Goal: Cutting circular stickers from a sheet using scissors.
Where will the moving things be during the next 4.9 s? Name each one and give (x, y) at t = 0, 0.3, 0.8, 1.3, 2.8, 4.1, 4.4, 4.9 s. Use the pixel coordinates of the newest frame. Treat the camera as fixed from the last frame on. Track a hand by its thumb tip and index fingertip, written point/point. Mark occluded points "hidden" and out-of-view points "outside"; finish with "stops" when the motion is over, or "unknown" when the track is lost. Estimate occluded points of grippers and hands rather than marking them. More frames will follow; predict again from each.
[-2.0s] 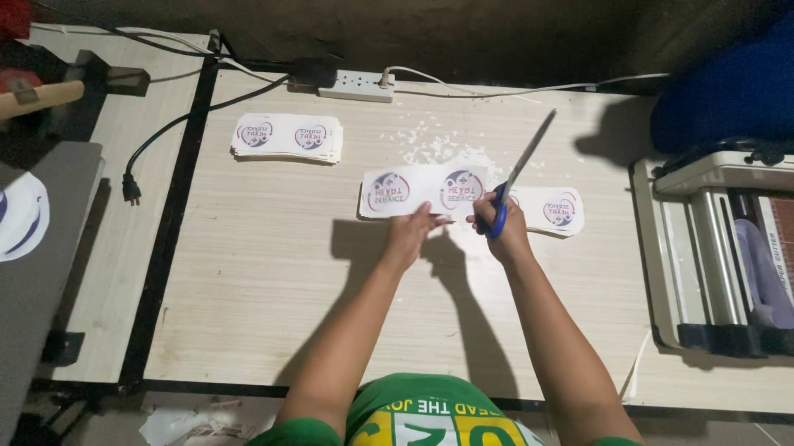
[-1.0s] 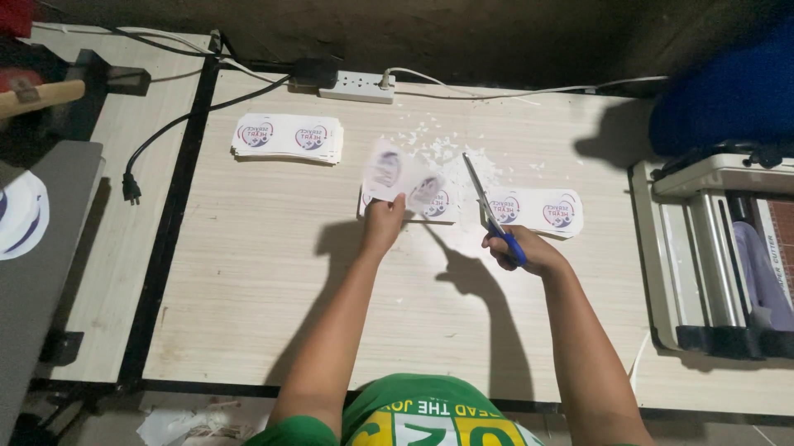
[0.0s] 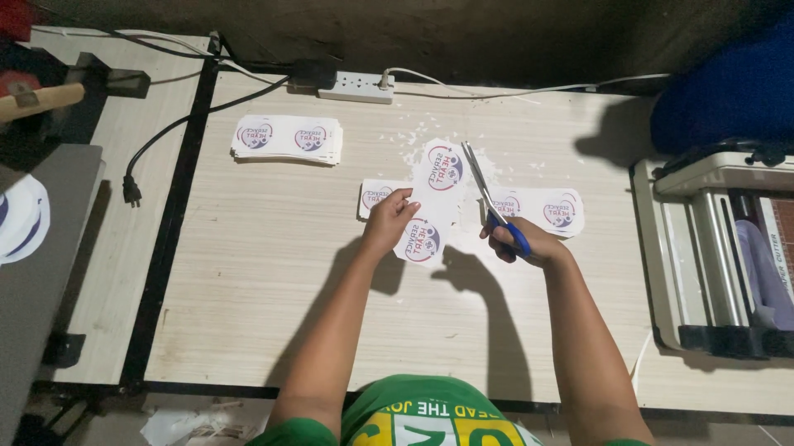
blue-handled scissors: (490, 206) (490, 213) (557, 194) (594, 199) (472, 200) (490, 200) (489, 196) (476, 210)
white two-logo sticker sheet: (432, 202) (429, 207) (497, 218) (544, 202) (536, 209) stops
white two-logo sticker sheet: (399, 198) (399, 198) (399, 198) (399, 198) (399, 198) (422, 189) (410, 180) (403, 176)
left hand: (417, 204)/(412, 192) (414, 207)/(412, 196) (460, 225)/(466, 206) (504, 216)/(504, 203) (413, 224)/(413, 210) (437, 206)/(436, 210) (407, 189)/(408, 185) (400, 186)/(404, 183)
right hand: (495, 229)/(484, 236) (486, 232)/(490, 243) (531, 211)/(536, 210) (588, 218)/(592, 213) (457, 213)/(466, 216) (468, 203)/(470, 206) (473, 212)/(469, 217) (486, 233)/(468, 240)

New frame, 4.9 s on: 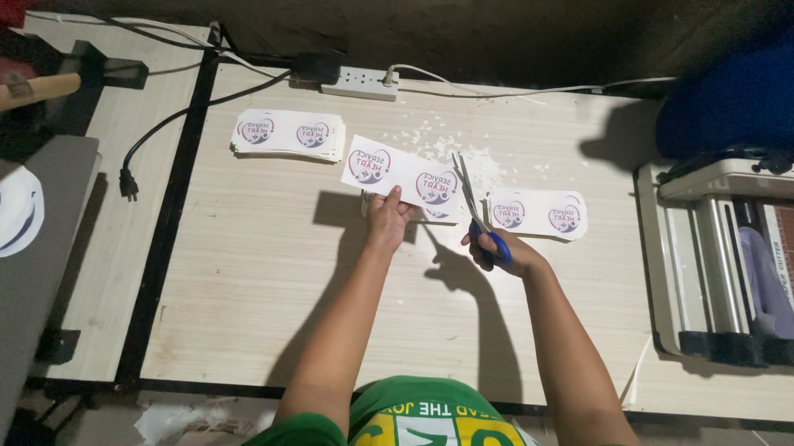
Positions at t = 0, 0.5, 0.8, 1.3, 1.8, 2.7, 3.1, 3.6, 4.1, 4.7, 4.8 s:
blue-handled scissors: (474, 213) (476, 221) (482, 212) (503, 183) (500, 182) (489, 216) (480, 212) (494, 203) (581, 202) (598, 197) (599, 199)
white two-logo sticker sheet: (401, 176) (418, 198) (424, 204) (439, 232) (424, 185) (398, 185) (415, 217) (423, 234) (504, 223) (539, 209) (537, 210)
left hand: (397, 186)/(402, 183) (406, 192)/(398, 174) (414, 200)/(407, 181) (428, 214)/(432, 206) (418, 195)/(422, 194) (399, 196)/(396, 188) (410, 200)/(409, 201) (425, 216)/(423, 209) (459, 225)/(462, 205) (514, 241)/(514, 208) (514, 242)/(516, 209)
right hand: (485, 237)/(466, 242) (479, 243)/(471, 248) (491, 228)/(474, 237) (478, 208)/(483, 211) (474, 202)/(478, 204) (490, 241)/(486, 245) (488, 238)/(476, 240) (480, 228)/(481, 226) (549, 217)/(554, 218) (591, 215)/(592, 207) (589, 214)/(590, 208)

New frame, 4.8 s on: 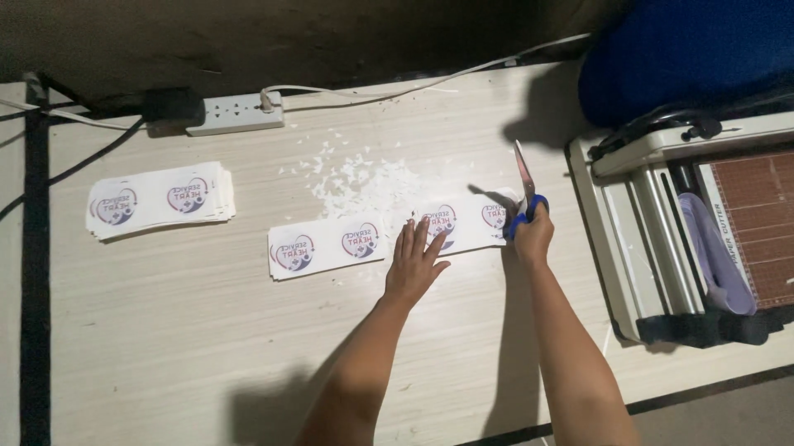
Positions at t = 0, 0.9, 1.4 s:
left hand: (448, 264)/(442, 230) (438, 252)/(440, 229) (434, 252)/(433, 227)

